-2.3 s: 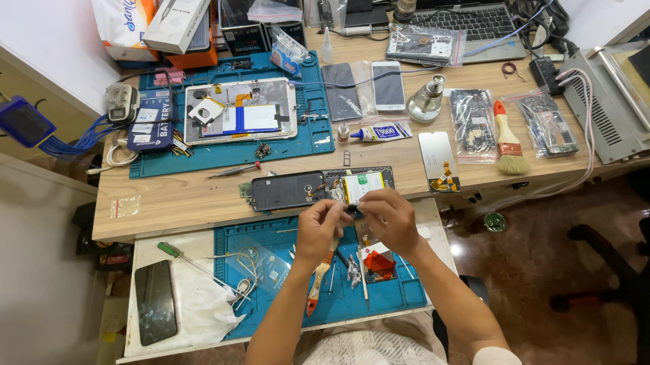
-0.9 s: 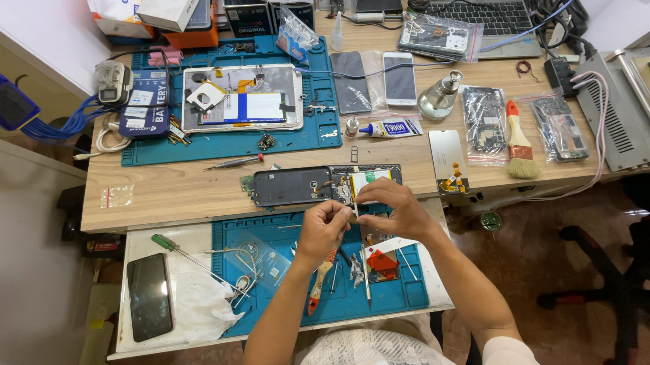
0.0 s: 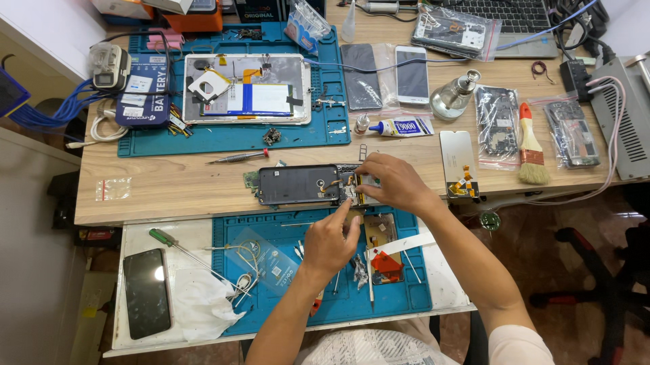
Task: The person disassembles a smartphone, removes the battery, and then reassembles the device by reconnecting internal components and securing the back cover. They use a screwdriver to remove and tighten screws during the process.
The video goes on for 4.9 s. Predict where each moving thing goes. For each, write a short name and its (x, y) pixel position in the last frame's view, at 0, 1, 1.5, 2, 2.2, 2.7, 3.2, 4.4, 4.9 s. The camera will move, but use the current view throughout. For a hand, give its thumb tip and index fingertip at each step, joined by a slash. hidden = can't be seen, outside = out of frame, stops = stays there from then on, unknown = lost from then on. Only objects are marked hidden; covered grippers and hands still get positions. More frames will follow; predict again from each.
right hand: (358, 187)/(359, 173) (358, 189)/(358, 175) (358, 188)/(356, 173) (360, 187)/(356, 174) (359, 184)/(357, 174) (358, 184)/(358, 175) (359, 187)/(360, 176) (359, 184)/(358, 176) (381, 185)/(373, 180)

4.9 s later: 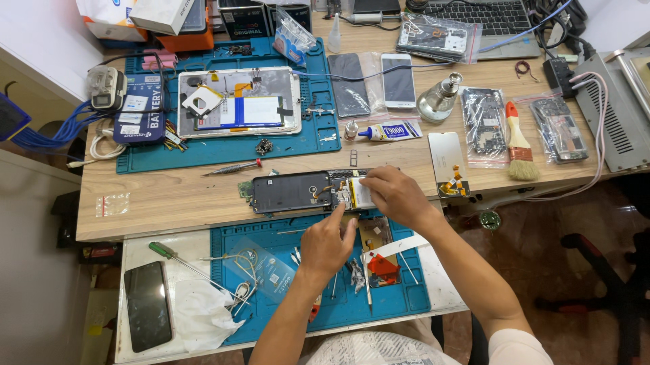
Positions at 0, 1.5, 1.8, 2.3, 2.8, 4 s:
precision screwdriver with red cap: (234, 169) (234, 169) (226, 172) (230, 159) (407, 168) (402, 184)
left hand: (351, 221)/(344, 205) (340, 213)/(340, 207) (338, 219)/(339, 220) (346, 216)/(341, 215) (347, 209)/(349, 189) (367, 177)/(371, 175)
right hand: (372, 188)/(364, 184) (338, 183)/(326, 179) (237, 172)/(234, 171) (236, 161)/(225, 153) (409, 172)/(405, 164) (406, 186)/(401, 178)

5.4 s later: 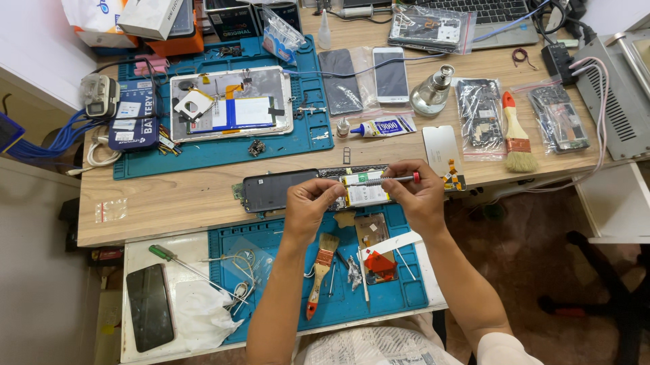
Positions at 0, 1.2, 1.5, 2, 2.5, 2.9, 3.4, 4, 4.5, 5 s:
precision screwdriver with red cap: (387, 180) (363, 180) (357, 182) (351, 183) (337, 182) stops
left hand: (348, 185)/(346, 183) (323, 206)/(335, 187) (330, 204)/(338, 189) stops
right hand: (384, 180)/(391, 166) (370, 185)/(369, 168) (362, 189)/(359, 172) (357, 188)/(352, 176) (349, 186)/(345, 178) (347, 189)/(340, 173) (342, 185)/(353, 173) (343, 185)/(356, 173) (350, 193)/(331, 171) (345, 191)/(335, 170)

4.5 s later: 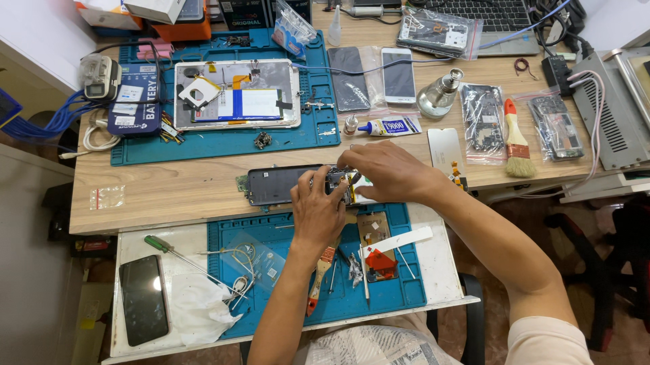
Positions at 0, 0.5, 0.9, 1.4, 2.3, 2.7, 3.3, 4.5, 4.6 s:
precision screwdriver with red cap: (354, 177) (356, 178) (360, 178) (365, 177) (397, 154) (404, 157) stops
left hand: (337, 201)/(346, 187) (337, 200)/(346, 187) (338, 200)/(346, 187) (336, 200)/(345, 187) (333, 201)/(345, 187) (332, 201)/(345, 186) (332, 201)/(346, 186) (342, 193)/(344, 184) (349, 189)/(344, 183)
right hand: (359, 190)/(341, 166) (354, 187)/(344, 166) (358, 188)/(344, 166) (362, 183)/(362, 174) (397, 157)/(400, 153) (394, 151)/(374, 153) (387, 143)/(354, 147) (395, 136)/(364, 143) (395, 136)/(365, 143)

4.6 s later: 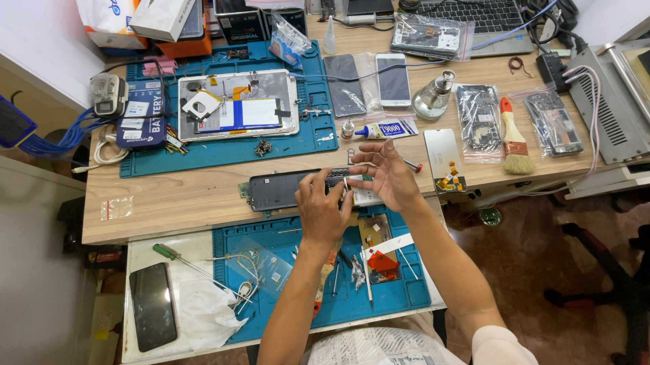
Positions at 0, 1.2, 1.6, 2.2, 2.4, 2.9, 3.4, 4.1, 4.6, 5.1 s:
precision screwdriver with red cap: (407, 163) (407, 163) (407, 163) (407, 163) (407, 163) (407, 163) (407, 163) (407, 163) (407, 163) (393, 155)
left hand: (348, 192)/(343, 187) (347, 188)/(343, 194) (346, 191)/(343, 192) (332, 197)/(334, 189) (333, 196)/(337, 189) (334, 197)/(336, 190) stops
right hand: (390, 140)/(361, 147) (356, 185)/(346, 178) (354, 192)/(346, 179) (349, 188)/(348, 175) (349, 187)/(347, 175) (349, 188)/(348, 176) (348, 187)/(347, 176) (349, 188)/(346, 177) (351, 186)/(347, 175) (394, 162)/(396, 147)

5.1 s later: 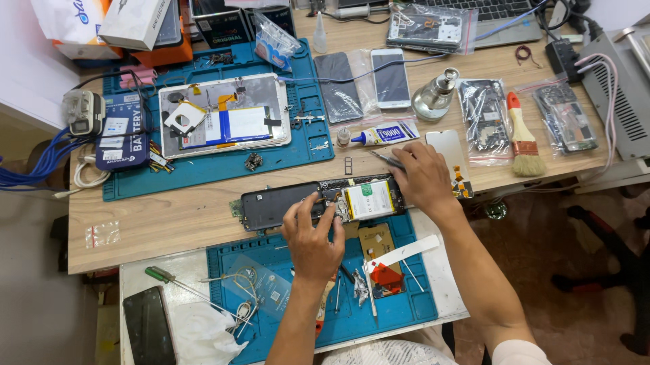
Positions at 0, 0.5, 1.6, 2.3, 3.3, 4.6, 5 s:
precision screwdriver with red cap: (391, 161) (392, 161) (385, 169) (369, 206) (359, 225) (380, 213) (397, 191)
left hand: (333, 218)/(333, 207) (330, 219)/(331, 209) (329, 221)/(327, 211) (326, 220)/(330, 210) (330, 222)/(332, 220) (302, 222)/(336, 209) (335, 228)/(340, 221)
right hand: (392, 170)/(394, 153) (400, 167)/(398, 159) (395, 173)/(390, 167) (376, 207)/(366, 200) (368, 227)/(359, 219) (383, 214)/(398, 196) (393, 194)/(426, 174)

